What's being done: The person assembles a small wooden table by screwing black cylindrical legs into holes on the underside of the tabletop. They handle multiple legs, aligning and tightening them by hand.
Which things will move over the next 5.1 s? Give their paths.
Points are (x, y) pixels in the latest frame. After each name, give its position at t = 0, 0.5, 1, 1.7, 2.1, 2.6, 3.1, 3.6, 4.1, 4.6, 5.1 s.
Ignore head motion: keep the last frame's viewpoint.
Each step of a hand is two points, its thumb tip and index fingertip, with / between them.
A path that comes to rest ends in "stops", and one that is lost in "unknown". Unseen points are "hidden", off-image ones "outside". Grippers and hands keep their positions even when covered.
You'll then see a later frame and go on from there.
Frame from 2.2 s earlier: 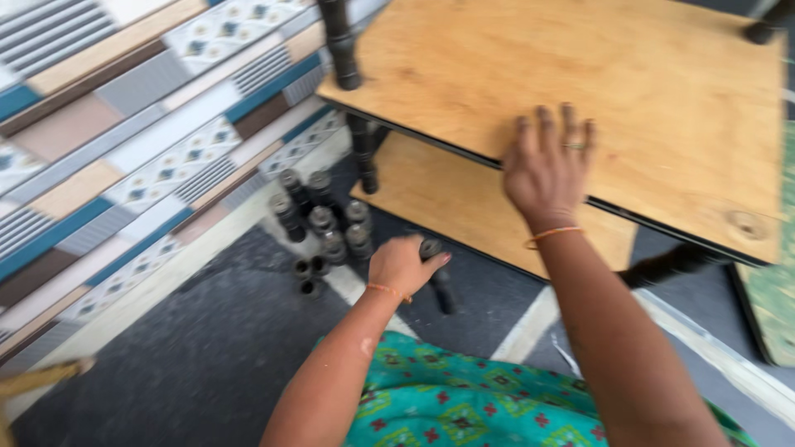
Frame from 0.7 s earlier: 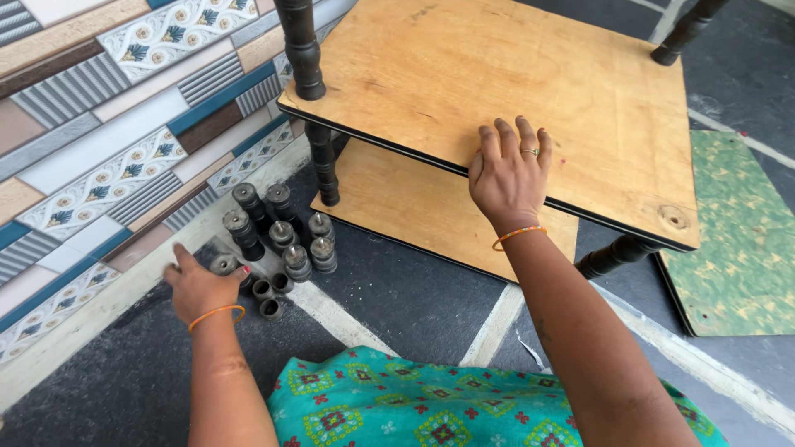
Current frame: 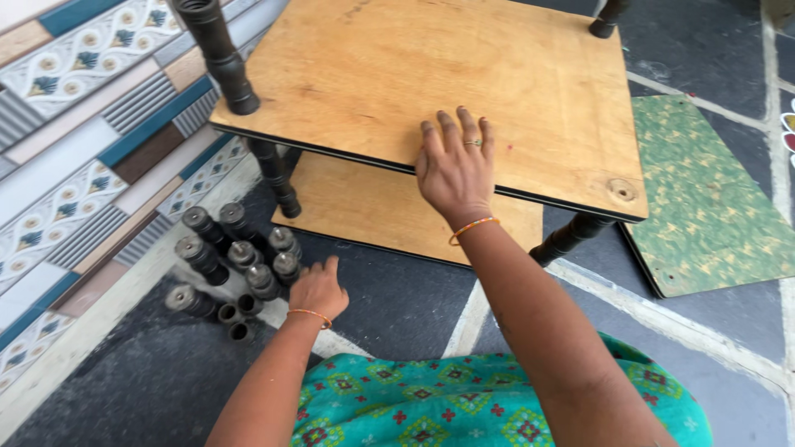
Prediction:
left hand: (339, 288)/(331, 259) (328, 302)/(333, 284) (335, 300)/(334, 266) (343, 289)/(351, 273) (344, 295)/(352, 286) (344, 294)/(352, 285) (348, 291)/(355, 281) (372, 264)/(359, 244) (371, 266)/(356, 248) (364, 254)/(342, 231) (369, 242)/(335, 214)
right hand: (426, 146)/(428, 123) (425, 147)/(428, 124) (420, 148)/(422, 126) (500, 317)/(514, 314) (507, 349)/(515, 331) (508, 335)/(510, 330) (508, 341)/(509, 331) (555, 261)/(587, 241) (543, 229)/(564, 216) (541, 224)/(554, 224) (539, 238)/(555, 237)

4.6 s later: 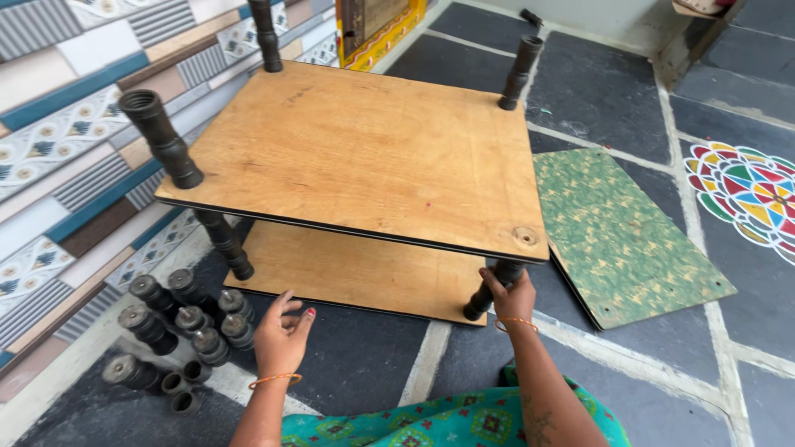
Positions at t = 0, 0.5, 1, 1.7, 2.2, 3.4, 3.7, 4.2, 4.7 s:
left hand: (313, 312)/(292, 291) (315, 299)/(283, 274) (307, 295)/(272, 270) (308, 304)/(273, 279) (327, 316)/(292, 289) (335, 174)/(337, 139) (360, 177)/(354, 144) (330, 231)/(323, 218) (297, 346)/(290, 314)
right hand: (483, 271)/(497, 271) (484, 285)/(500, 283) (556, 284)/(590, 253) (479, 217)/(505, 199) (476, 211)/(503, 198) (501, 221)/(523, 201) (503, 225)/(518, 209) (555, 232)/(571, 210) (614, 337)/(618, 335)

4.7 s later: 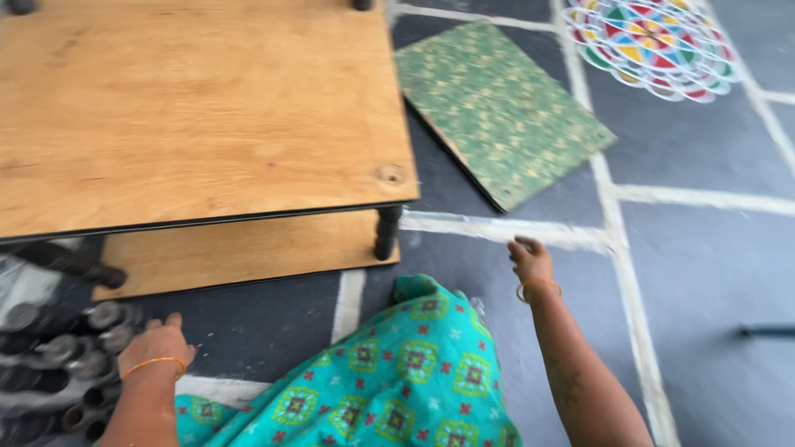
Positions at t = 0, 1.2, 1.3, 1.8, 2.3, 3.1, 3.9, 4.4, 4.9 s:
short black threaded connector: hidden hidden hidden (231, 313) (335, 286) (369, 236) (273, 303) (92, 337) (64, 345)
two-tier wooden table with black legs: (193, 99) (193, 99) (193, 99) (193, 99) (202, 107) (210, 109) (220, 128) (215, 139) (225, 116)
left hand: (193, 348)/(175, 317) (188, 350)/(193, 331) (190, 349)/(194, 327) (230, 324)/(228, 303) (323, 244)/(334, 270) (346, 195)/(359, 205) (260, 264)/(272, 273) (18, 330)/(34, 329) outside
right hand: (509, 241)/(514, 236) (396, 215)/(441, 170) (395, 211)/(450, 180) (385, 206)/(416, 193) (384, 207)/(409, 195) (387, 204)/(400, 199) (388, 239)/(453, 210) (238, 230)/(208, 199) (272, 199)/(229, 173)

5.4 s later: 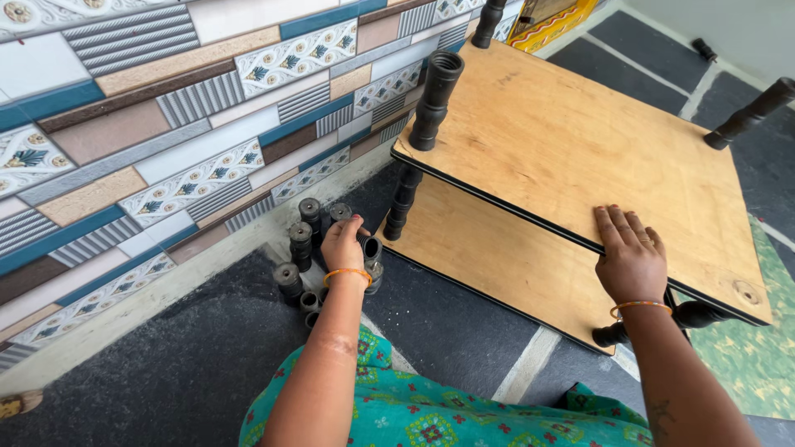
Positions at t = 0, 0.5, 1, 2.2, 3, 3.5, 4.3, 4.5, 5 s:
short black threaded connector: (369, 246) (362, 243) (356, 224) (356, 171) (342, 178) (330, 160) (514, 99) stops
two-tier wooden table with black legs: (590, 161) (595, 163) (575, 169) (568, 164) (582, 144) (601, 174) stops
left hand: (356, 218)/(358, 221) (353, 216)/(354, 219) (347, 199)/(347, 202) (339, 162)/(342, 160) (325, 166)/(330, 173) (320, 146)/(317, 152) (526, 103)/(507, 79) (528, 100)/(507, 88) (531, 97)/(508, 87)
right hand: (612, 246)/(601, 207) (621, 254)/(608, 210) (628, 259)/(610, 216) (542, 227)/(557, 192) (547, 214)/(562, 185) (743, 115)/outside (579, 157)/(585, 92) (547, 142)/(556, 70) (657, 104)/(708, 66)

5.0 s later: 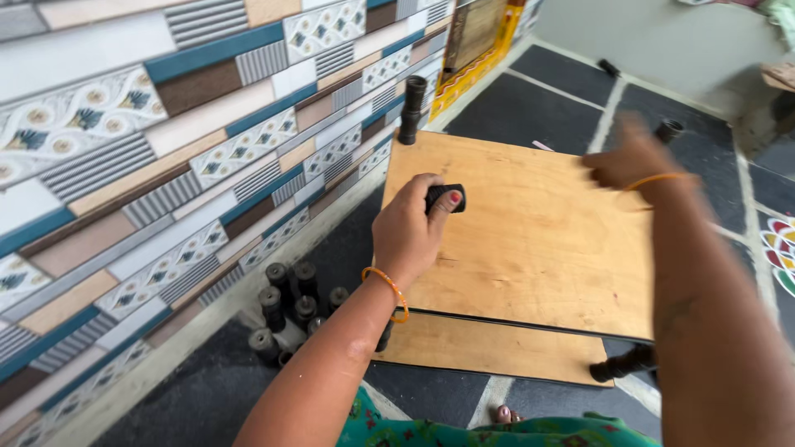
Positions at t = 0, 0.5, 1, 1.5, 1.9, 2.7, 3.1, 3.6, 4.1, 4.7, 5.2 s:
short black threaded connector: (446, 199) (440, 195) (444, 181) (422, 223) (423, 227) (428, 227) (434, 226) (442, 230) (440, 236) (444, 229) (445, 231)
left hand: (458, 194)/(438, 183) (448, 192)/(431, 181) (442, 241)/(396, 214) (435, 264)/(417, 256) (437, 265)/(419, 257) (441, 264)/(422, 255) (444, 265)/(425, 257) stops
right hand: (578, 166)/(615, 127) (453, 165)/(442, 148) (443, 184)/(438, 169) (427, 242)/(402, 214) (429, 245)/(398, 218) (433, 244)/(403, 219) (435, 242)/(409, 218) (440, 248)/(427, 216) (446, 245)/(419, 226) (422, 251)/(435, 212) (434, 250)/(426, 220)

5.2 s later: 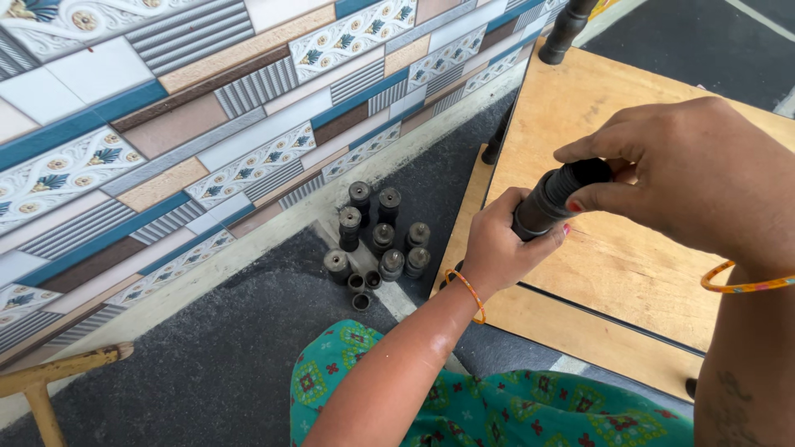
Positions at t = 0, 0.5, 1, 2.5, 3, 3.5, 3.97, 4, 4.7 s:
short black threaded connector: (580, 180) (574, 168) (561, 166) (554, 166) (554, 166) (554, 166) (554, 166) (554, 166) (556, 158)
black turned table leg with protruding screw: hidden hidden hidden hidden outside (562, 132) (524, 167) (523, 167) (480, 165)
left hand: (567, 230)/(541, 211) (563, 222)/(537, 206) (559, 218)/(534, 204) (553, 218)/(529, 202) (550, 215)/(527, 198) (554, 222)/(525, 180) (506, 177)/(495, 154) (505, 176)/(497, 157) (492, 168)/(478, 156)
right hand: (571, 204)/(571, 160) (555, 187)/(553, 137) (556, 182)/(552, 148) (663, 175)/(685, 146) (728, 188)/(754, 162) (580, 168)/(605, 137) (546, 203)/(541, 174) (546, 204)/(541, 175) (524, 158)/(580, 162)

